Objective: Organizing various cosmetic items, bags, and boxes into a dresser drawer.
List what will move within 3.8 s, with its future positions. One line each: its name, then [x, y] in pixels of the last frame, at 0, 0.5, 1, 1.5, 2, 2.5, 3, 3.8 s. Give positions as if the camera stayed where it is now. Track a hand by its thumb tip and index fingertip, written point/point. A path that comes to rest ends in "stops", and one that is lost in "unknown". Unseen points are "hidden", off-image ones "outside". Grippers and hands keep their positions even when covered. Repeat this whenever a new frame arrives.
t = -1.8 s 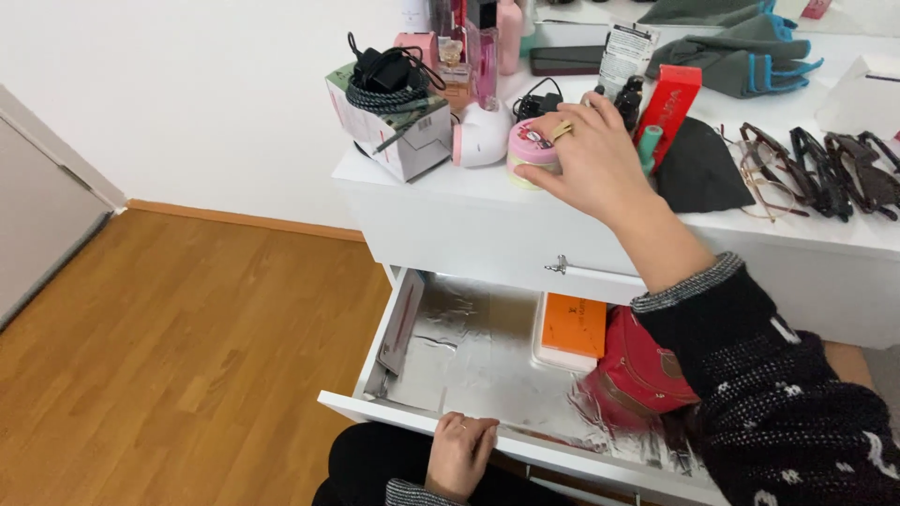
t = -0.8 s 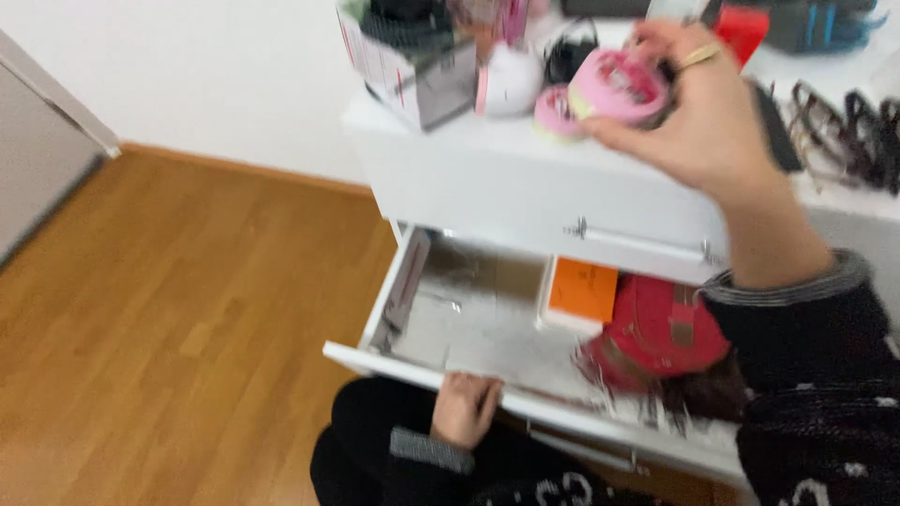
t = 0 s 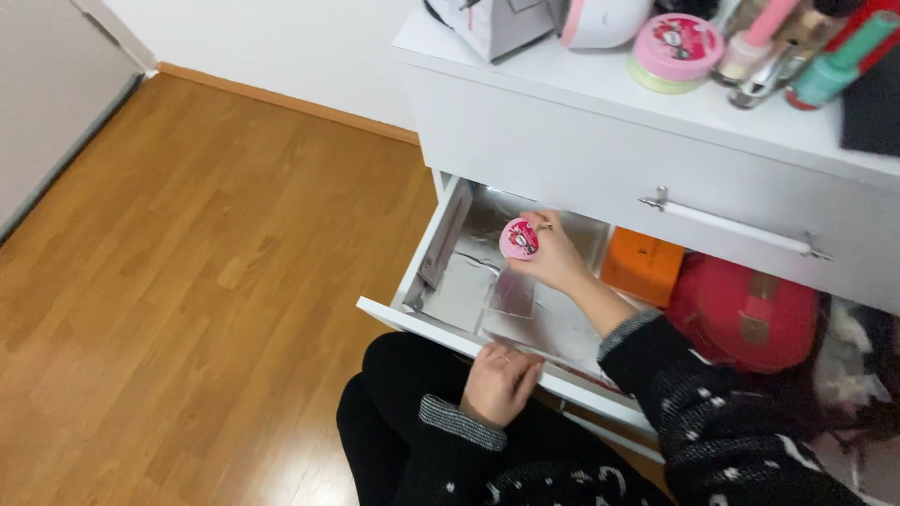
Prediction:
small pink-lidded cream jar: [519, 239] [486, 233] stops
right hand: [507, 265]/[522, 217] [476, 253]/[495, 212] [486, 238]/[503, 235] [654, 112]/[672, 138] [661, 1]/outside outside outside outside

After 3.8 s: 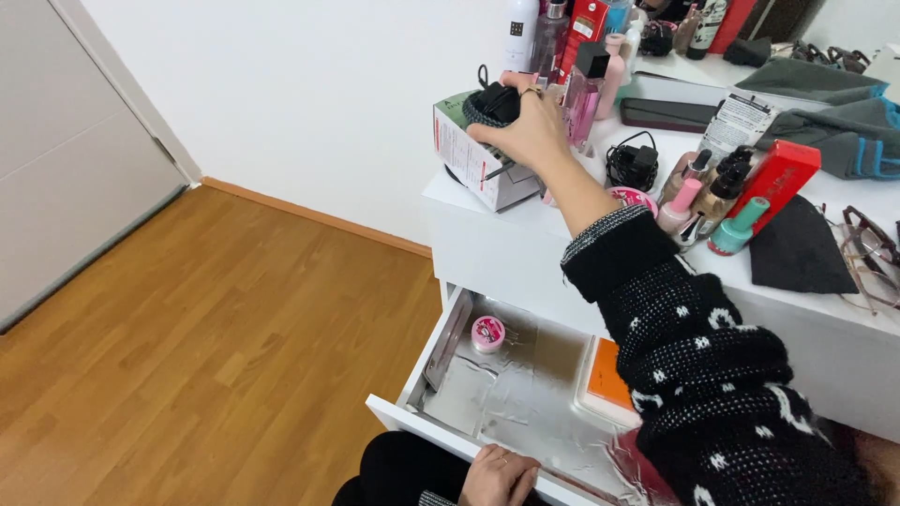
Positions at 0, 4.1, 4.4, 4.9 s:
left hand: [537, 470]/[537, 465] [524, 466]/[529, 457] [493, 465]/[500, 454] [469, 469]/[476, 458]

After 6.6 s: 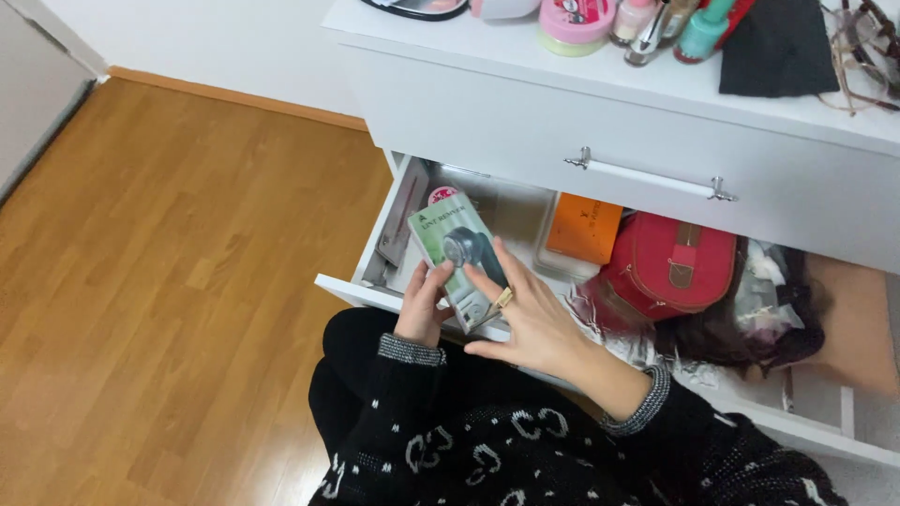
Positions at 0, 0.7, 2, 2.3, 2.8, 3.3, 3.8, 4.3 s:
green and white lint remover box: [461, 259] [512, 232] [525, 225] [526, 225] [534, 230] [535, 228] [530, 222] [525, 220]
left hand: [455, 259]/[430, 255] [506, 211]/[495, 229] [514, 213]/[500, 228] [516, 205]/[508, 199] [528, 207]/[518, 200] [526, 208]/[513, 202] [532, 211]/[506, 199] [510, 228]/[509, 224]
right hand: [466, 348]/[465, 267] [528, 335]/[534, 306] [522, 331]/[524, 316] [520, 329]/[523, 310] [521, 331]/[521, 313] [518, 331]/[517, 319] [526, 325]/[524, 330] [760, 239]/[748, 231]

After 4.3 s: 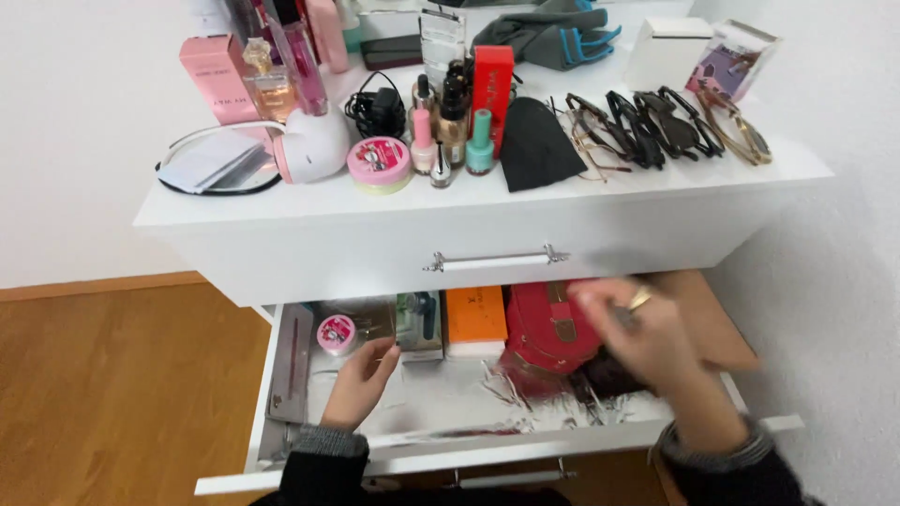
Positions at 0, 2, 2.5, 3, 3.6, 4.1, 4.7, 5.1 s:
small purple and pink box: [731, 63] [795, 6] [713, 49] [526, 312] [440, 317] [428, 308] [418, 299] [419, 296]
right hand: [587, 305]/[576, 299] [800, 16]/outside [753, 37]/outside [553, 309]/[535, 275] [445, 308]/[462, 305] [427, 299]/[451, 284] [415, 305]/[438, 293] [417, 299]/[440, 293]

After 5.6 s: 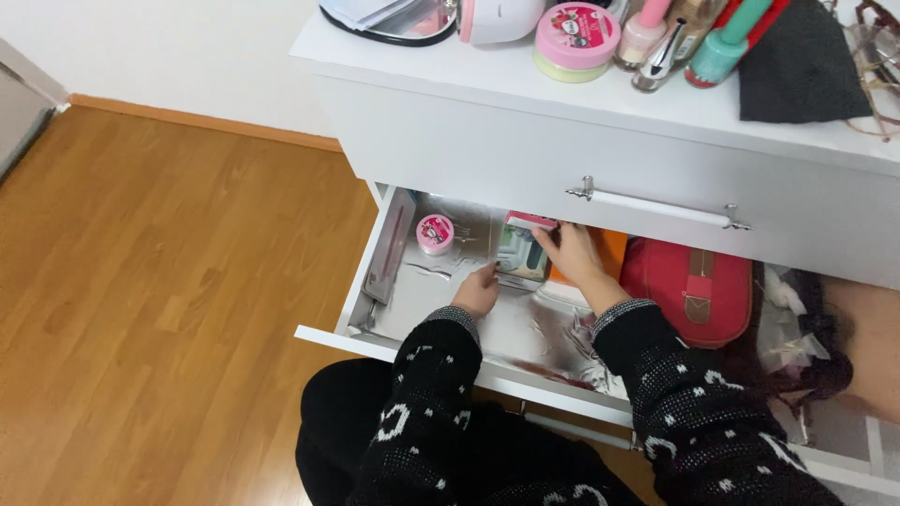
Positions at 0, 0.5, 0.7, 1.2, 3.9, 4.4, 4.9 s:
white box with dark stripe: hidden hidden hidden hidden outside outside [623, 294]
left hand: [497, 283]/[493, 263] [500, 284]/[492, 264] [497, 289]/[490, 265] [501, 293]/[498, 265] [449, 322]/[453, 321] [454, 319]/[462, 309] [576, 346]/[547, 280]
right hand: [533, 226]/[553, 227] [542, 239]/[553, 219] [562, 265]/[556, 228] [751, 316]/[745, 301] outside outside [645, 311]/[655, 237]

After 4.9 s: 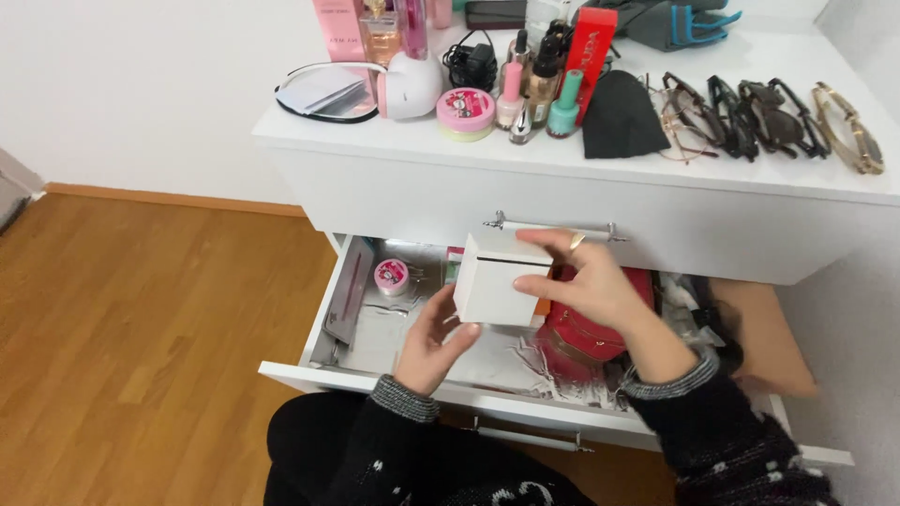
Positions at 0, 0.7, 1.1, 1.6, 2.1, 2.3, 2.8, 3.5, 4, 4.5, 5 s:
green and white lint remover box: [451, 274] [451, 274] [451, 274] [451, 274] [451, 274] [451, 274] [450, 297] hidden hidden hidden hidden
white box with dark stripe: [502, 280] [481, 301] [487, 291] [466, 297] [463, 280] [462, 280] [465, 276] stops
left hand: [482, 332]/[458, 284] [480, 329]/[466, 313] [427, 340]/[410, 329] [387, 351]/[384, 347] [389, 357]/[387, 354] [392, 352]/[389, 349] [460, 318]/[437, 265] [469, 297]/[451, 245] [464, 307]/[441, 260] [472, 305]/[453, 271] [470, 310]/[450, 272]
right hand: [519, 291]/[521, 236] [492, 354]/[501, 262] [499, 331]/[504, 258] [475, 331]/[479, 273] [469, 310]/[482, 262] [469, 308]/[479, 260] [468, 306]/[486, 259] [462, 303]/[487, 255] [465, 310]/[492, 257] [469, 307]/[492, 259] [474, 310]/[496, 259]

